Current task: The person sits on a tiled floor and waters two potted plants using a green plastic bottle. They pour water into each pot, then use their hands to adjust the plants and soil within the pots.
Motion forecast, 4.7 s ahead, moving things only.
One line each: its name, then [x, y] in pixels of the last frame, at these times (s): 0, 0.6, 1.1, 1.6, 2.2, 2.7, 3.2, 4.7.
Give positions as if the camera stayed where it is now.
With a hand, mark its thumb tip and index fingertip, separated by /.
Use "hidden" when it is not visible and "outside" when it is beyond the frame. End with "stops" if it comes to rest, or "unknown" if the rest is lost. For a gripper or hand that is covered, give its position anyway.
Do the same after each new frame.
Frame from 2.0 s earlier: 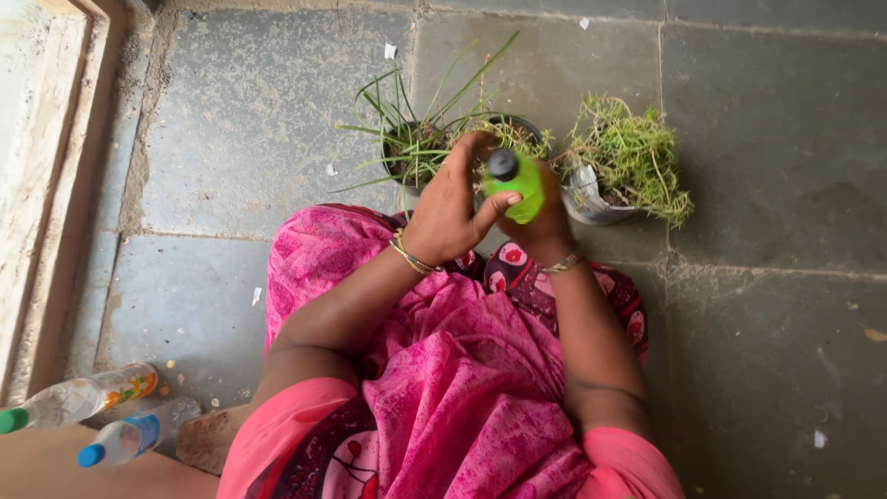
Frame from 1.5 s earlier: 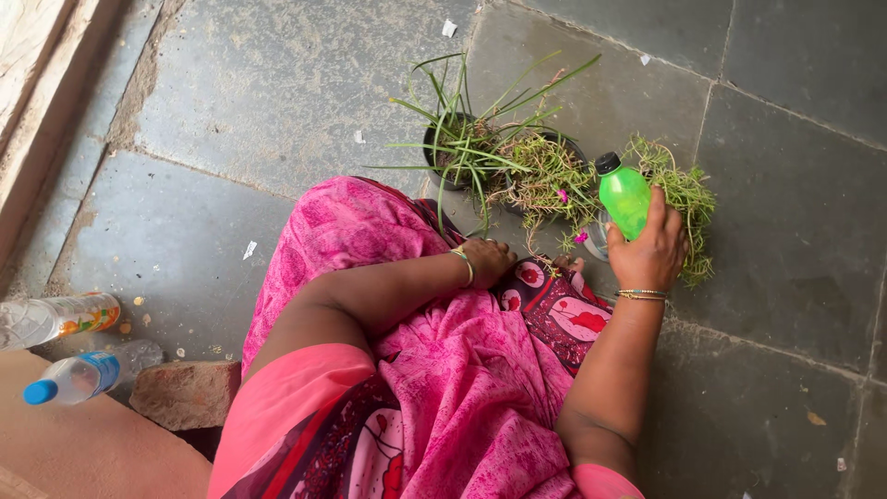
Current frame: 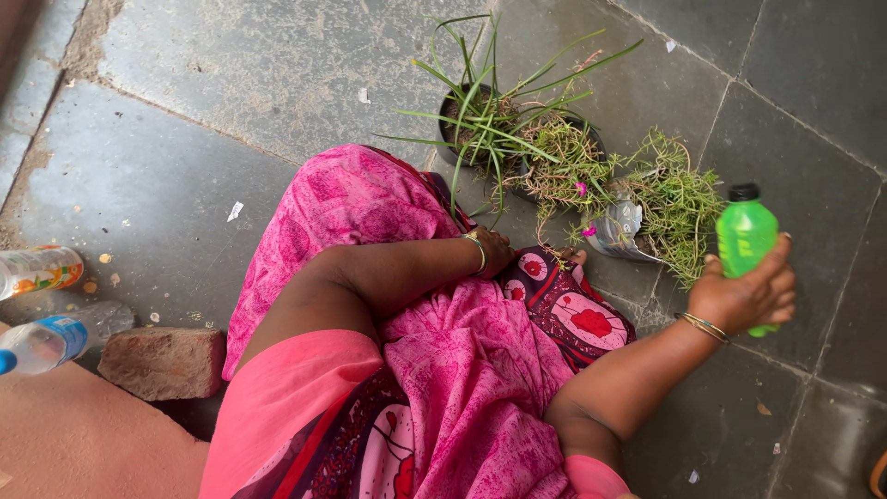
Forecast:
green plastic bottle with black cap: [748, 256] [773, 289] [767, 282] [746, 251] [654, 148] [628, 111] [707, 167] [687, 186]
left hand: [495, 270]/[509, 258] [499, 272]/[512, 260] [504, 268]/[517, 257] [532, 238]/[544, 222] [500, 119]/[492, 79] [498, 121]/[487, 82] [508, 131]/[509, 92] [507, 271]/[515, 256]
right hand: [708, 266]/[783, 242] [734, 296]/[805, 271] [730, 290]/[797, 262] [705, 264]/[780, 237] [628, 168]/[661, 114] [611, 138]/[618, 75] [659, 190]/[742, 145] [666, 202]/[697, 156]

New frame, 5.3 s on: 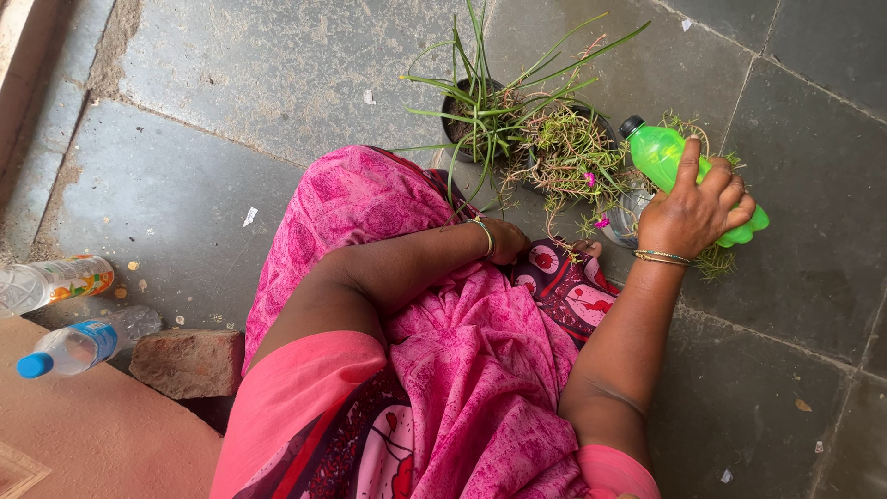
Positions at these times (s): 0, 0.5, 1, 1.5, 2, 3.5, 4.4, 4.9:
green plastic bottle with black cap: [690, 177] [686, 181] [806, 270] [784, 289] [779, 282] [768, 248] [415, 97] [434, 42]
left hand: [514, 266]/[523, 252] [516, 266]/[525, 253] [514, 267]/[521, 255] [514, 266]/[522, 252] [515, 266]/[524, 252] [554, 253]/[570, 235] [414, 130]/[433, 55] [424, 41]/outside
right hand: [673, 198]/[691, 147] [663, 198]/[701, 148] [757, 283]/[839, 259] [740, 299]/[817, 264] [735, 293]/[807, 254] [719, 259]/[801, 237] [502, 248]/[508, 211] [489, 248]/[497, 208]

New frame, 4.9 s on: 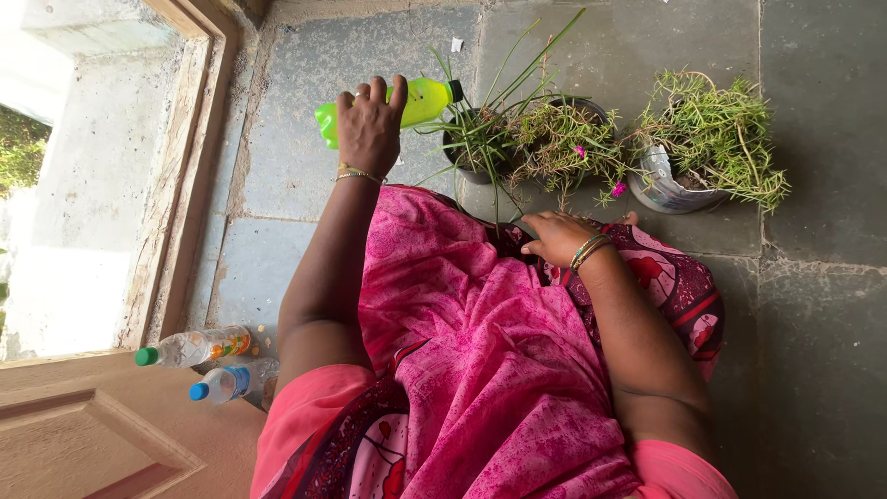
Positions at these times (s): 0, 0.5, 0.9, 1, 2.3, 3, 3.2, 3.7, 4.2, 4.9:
green plastic bottle with black cap: [389, 109] [405, 89] [430, 94] [447, 100] [493, 87] [619, 74] [641, 82] [673, 74] [672, 74] [489, 92]
left hand: [385, 112]/[396, 76] [419, 121]/[393, 62] [441, 127]/[425, 63] [447, 121]/[448, 64] [487, 96]/[511, 52] [599, 91]/[638, 35] [621, 87]/[670, 42] [668, 74]/[715, 39] [655, 86]/[699, 33] [495, 134]/[467, 68]
right hand: [524, 250]/[526, 215] [521, 251]/[524, 217] [521, 251]/[523, 219] [519, 250]/[523, 218] [516, 251]/[520, 219] [504, 265]/[501, 253] [510, 262]/[515, 238] [515, 256]/[515, 225] [562, 231]/[562, 235] [624, 197]/[625, 195]

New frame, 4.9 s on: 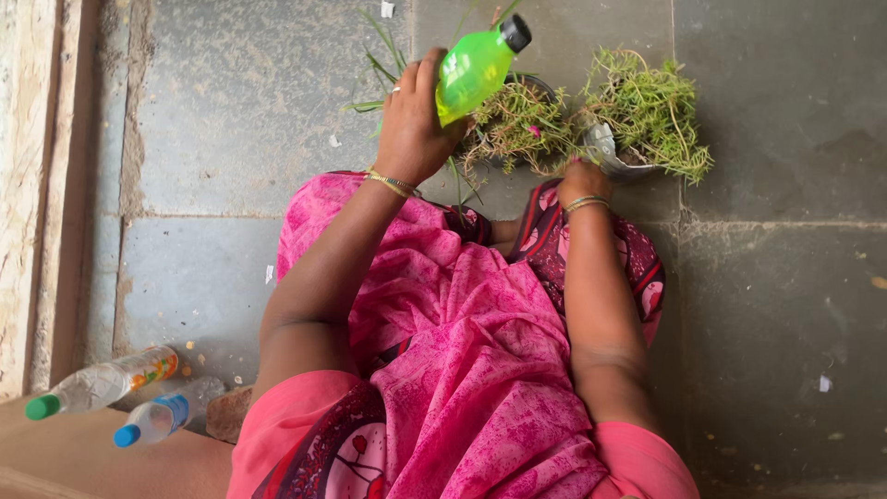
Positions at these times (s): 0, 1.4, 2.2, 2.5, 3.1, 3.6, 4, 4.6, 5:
green plastic bottle with black cap: [463, 79] [298, 165] [301, 171] [305, 175] [303, 174] [291, 178] [298, 175] [304, 181] [312, 174]
left hand: [468, 125]/[440, 50] [324, 198]/[264, 152] [329, 204]/[267, 161] [332, 210]/[270, 165] [333, 211]/[266, 167] [326, 213]/[252, 169] [330, 211]/[258, 168] [337, 214]/[267, 169] [343, 214]/[276, 167]
right hand: [571, 178]/[570, 176] [495, 268]/[501, 257] [474, 263]/[469, 254] [461, 266]/[462, 261] [512, 241]/[497, 226] [553, 230]/[556, 232] [592, 186]/[607, 167] [460, 197]/[465, 194] [457, 194]/[465, 198]

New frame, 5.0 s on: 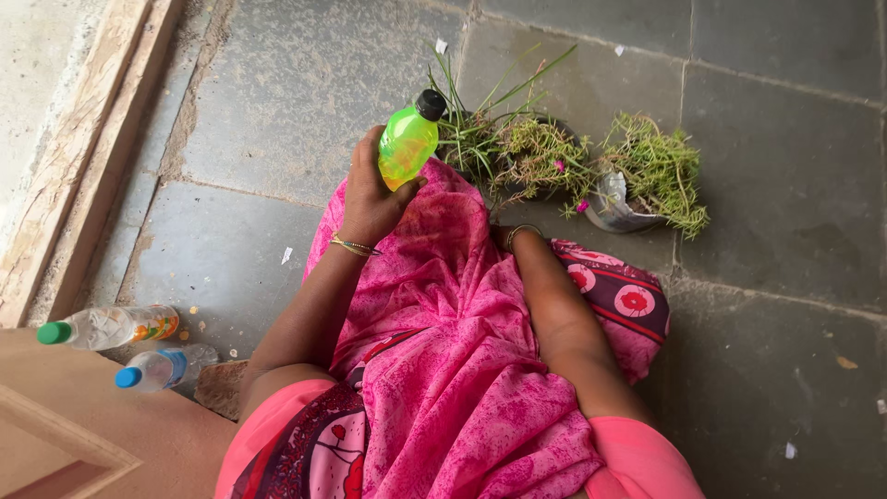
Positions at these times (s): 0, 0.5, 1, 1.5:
green plastic bottle with black cap: [409, 143] [414, 144] [418, 148] [530, 217]
left hand: [422, 184]/[383, 129] [427, 180]/[388, 129] [430, 180]/[395, 127] [493, 198]/[472, 148]
right hand: [483, 212]/[486, 219] [569, 258]/[561, 255] [560, 271]/[561, 263] [509, 237]/[539, 194]

